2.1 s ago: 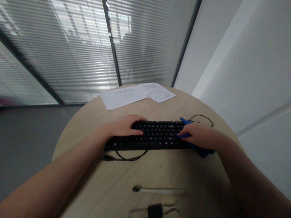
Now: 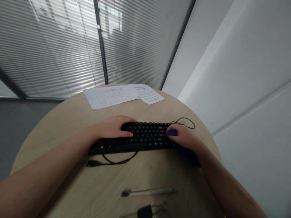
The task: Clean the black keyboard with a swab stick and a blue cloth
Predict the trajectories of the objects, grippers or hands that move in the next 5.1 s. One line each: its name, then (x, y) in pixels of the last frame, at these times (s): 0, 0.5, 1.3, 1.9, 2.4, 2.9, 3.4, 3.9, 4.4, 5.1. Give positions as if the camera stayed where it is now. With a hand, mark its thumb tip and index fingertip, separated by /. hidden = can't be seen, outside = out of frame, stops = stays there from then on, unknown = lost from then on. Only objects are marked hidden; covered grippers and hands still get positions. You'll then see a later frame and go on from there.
blue cloth: (185, 151) (183, 151) (189, 152) (193, 153) (205, 135) (218, 139) (201, 155) stops
right hand: (170, 136)/(167, 134) (168, 134)/(165, 133) (171, 135)/(168, 134) (178, 136)/(176, 137) (226, 111)/(221, 110) (223, 115)/(225, 114) (182, 135)/(179, 134) (184, 135)/(182, 136) (183, 135)/(181, 137) (182, 134)/(179, 135)

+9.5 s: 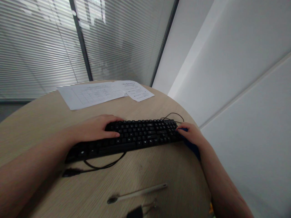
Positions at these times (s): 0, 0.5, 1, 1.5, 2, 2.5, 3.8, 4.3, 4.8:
blue cloth: (192, 147) (192, 147) (192, 147) (193, 146) (193, 146) (193, 146) (191, 149) (146, 151) (118, 164)
left hand: (119, 134)/(125, 122) (119, 134)/(125, 122) (119, 134)/(125, 122) (119, 134)/(126, 122) (119, 134)/(125, 122) (118, 134)/(126, 122) (104, 123)/(100, 127) (101, 125)/(100, 129) (98, 127)/(99, 131)
right hand: (178, 130)/(176, 131) (178, 129)/(175, 130) (179, 129)/(176, 130) (180, 129)/(178, 131) (179, 128)/(176, 129) (179, 128)/(177, 130) (176, 130)/(174, 130) (132, 137)/(127, 138) (82, 154)/(72, 157)

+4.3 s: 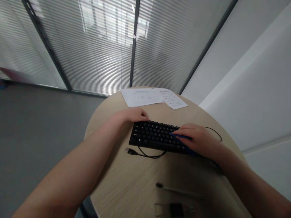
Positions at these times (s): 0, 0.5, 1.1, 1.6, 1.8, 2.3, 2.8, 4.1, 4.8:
blue cloth: (191, 151) (166, 154) (170, 156) (181, 139) (180, 139) (172, 158) (179, 154) (179, 156) (178, 157)
right hand: (179, 136)/(173, 136) (140, 138)/(134, 137) (139, 141)/(132, 137) (141, 139)/(135, 139) (142, 139)/(137, 138) (140, 139)/(135, 137) (154, 133)/(150, 134) (152, 132)/(149, 135) (152, 138)/(149, 141)

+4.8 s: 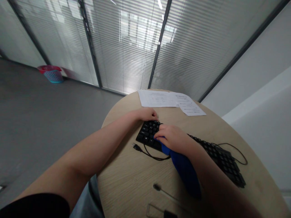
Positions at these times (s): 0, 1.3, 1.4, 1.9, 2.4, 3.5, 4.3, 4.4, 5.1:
blue cloth: (182, 164) (182, 162) (182, 162) (185, 164) (185, 166) (188, 165) (187, 168) (188, 168) (188, 170)
left hand: (158, 120)/(153, 122) (158, 120)/(153, 122) (158, 120)/(153, 122) (158, 120)/(153, 122) (158, 119)/(152, 122) (160, 116)/(154, 120) (167, 123)/(161, 126) stops
right hand: (158, 138)/(155, 140) (160, 138)/(154, 134) (163, 139)/(157, 137) (163, 141)/(160, 142) (162, 141)/(160, 143) (169, 140)/(165, 141) (167, 139)/(162, 140) stops

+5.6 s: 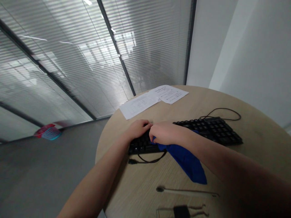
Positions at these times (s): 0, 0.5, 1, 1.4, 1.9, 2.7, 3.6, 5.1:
blue cloth: (186, 158) (186, 158) (185, 154) (186, 157) (187, 158) (191, 158) (190, 159) (194, 167)
right hand: (156, 140)/(152, 143) (157, 141)/(153, 144) (162, 141)/(158, 144) (160, 140)/(157, 144) (163, 142)/(160, 145) (168, 141)/(164, 145) (165, 140)/(162, 142) (173, 141)/(168, 143)

